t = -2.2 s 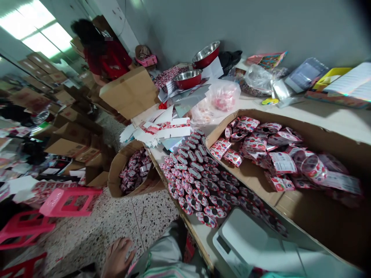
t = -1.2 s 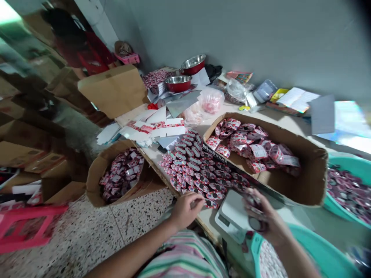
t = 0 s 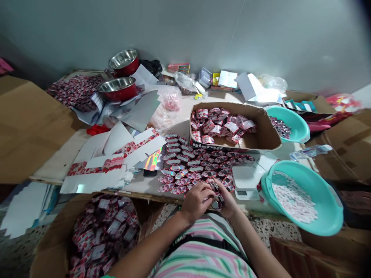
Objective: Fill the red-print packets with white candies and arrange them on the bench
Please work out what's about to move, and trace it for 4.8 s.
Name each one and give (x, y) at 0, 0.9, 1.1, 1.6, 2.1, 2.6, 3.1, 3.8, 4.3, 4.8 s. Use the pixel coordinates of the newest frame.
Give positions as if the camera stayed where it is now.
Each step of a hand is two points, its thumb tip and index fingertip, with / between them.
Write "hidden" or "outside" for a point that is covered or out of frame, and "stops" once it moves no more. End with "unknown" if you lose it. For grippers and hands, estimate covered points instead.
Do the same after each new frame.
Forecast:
handful of small red-print candy packets: hidden (244, 200) (247, 199) (250, 195) (249, 193) (248, 197) (249, 195) (247, 199) (241, 195) (239, 193)
left hand: (215, 198)/(217, 196) (199, 152)/(200, 152) (201, 152)/(201, 151) (200, 156)/(201, 151) (200, 156)/(202, 153) (204, 160)/(207, 155) (203, 161)/(206, 158) (217, 167)/(219, 164) (244, 208)/(245, 199) (237, 194)/(241, 191)

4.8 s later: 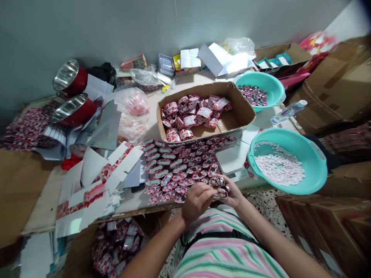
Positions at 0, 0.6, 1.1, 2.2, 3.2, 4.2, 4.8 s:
handful of small red-print candy packets: (219, 188) (229, 186) (238, 180) (227, 188) (217, 195) (237, 189) (239, 192)
left hand: (212, 195)/(216, 190) (188, 156)/(187, 155) unknown
right hand: (217, 176)/(215, 178) (225, 176)/(222, 176) (234, 171)/(230, 170) (226, 178)/(223, 177) (216, 185)/(214, 184) (235, 179)/(232, 177) (237, 181)/(233, 179)

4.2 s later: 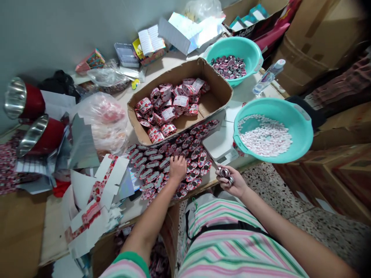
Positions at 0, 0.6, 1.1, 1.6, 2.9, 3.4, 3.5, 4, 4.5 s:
handful of small red-print candy packets: (225, 177) (226, 180) (216, 185) (215, 180) (216, 179) (214, 189) (213, 190) (213, 187) (216, 179)
left hand: (187, 162)/(187, 159) (189, 162)/(190, 158) (213, 185)/(210, 186) (182, 168)/(183, 168) (188, 173)/(188, 165) (208, 182)/(206, 184) (208, 186)/(206, 187) (188, 174)/(189, 175) (190, 173)/(192, 171)
right hand: (222, 167)/(219, 166) (223, 169)/(219, 168) (211, 174)/(208, 173) (210, 172)/(208, 171) (210, 169)/(207, 169) (206, 178)/(203, 179) (205, 181)/(200, 180) (206, 177)/(201, 176) (211, 171)/(208, 172)

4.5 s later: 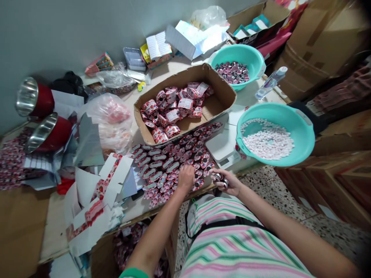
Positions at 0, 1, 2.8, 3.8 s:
handful of small red-print candy packets: (219, 180) (213, 180) hidden (244, 182)
left hand: (193, 173)/(195, 172) (200, 180)/(201, 179) (185, 185)/(181, 182) (204, 181)/(202, 176)

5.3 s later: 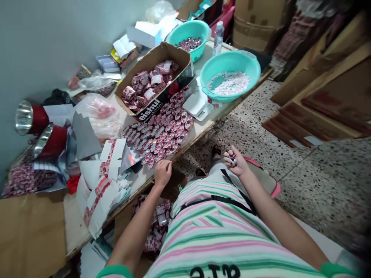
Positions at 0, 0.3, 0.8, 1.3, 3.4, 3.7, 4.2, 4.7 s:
handful of small red-print candy packets: (232, 160) (241, 170) (253, 168) (249, 175) (178, 132) (178, 138) (172, 142) (174, 145)
left hand: (172, 164)/(175, 163) (170, 165)/(172, 164) (181, 169)/(181, 168) (202, 161)/(201, 160) (175, 126)/(178, 124) (174, 135)/(175, 133) (168, 140)/(168, 138) (173, 141)/(172, 141)
right hand: (231, 146)/(234, 155) (244, 157)/(245, 167) (261, 159)/(259, 167) (255, 164)/(251, 170) (180, 132)/(173, 132) (174, 112)/(175, 114) (187, 116)/(188, 114) (186, 119)/(187, 119)

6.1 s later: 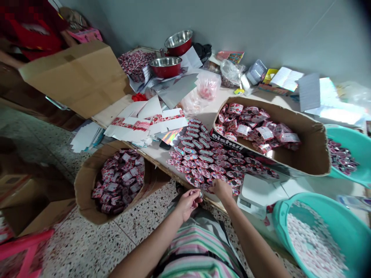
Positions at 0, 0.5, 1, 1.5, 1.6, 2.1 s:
handful of small red-print candy packets: (198, 195) (195, 193) (189, 189) hidden hidden hidden
left hand: (201, 191)/(200, 191) (197, 189)/(196, 189) (194, 188)/(193, 185) (183, 180)/(185, 184) stops

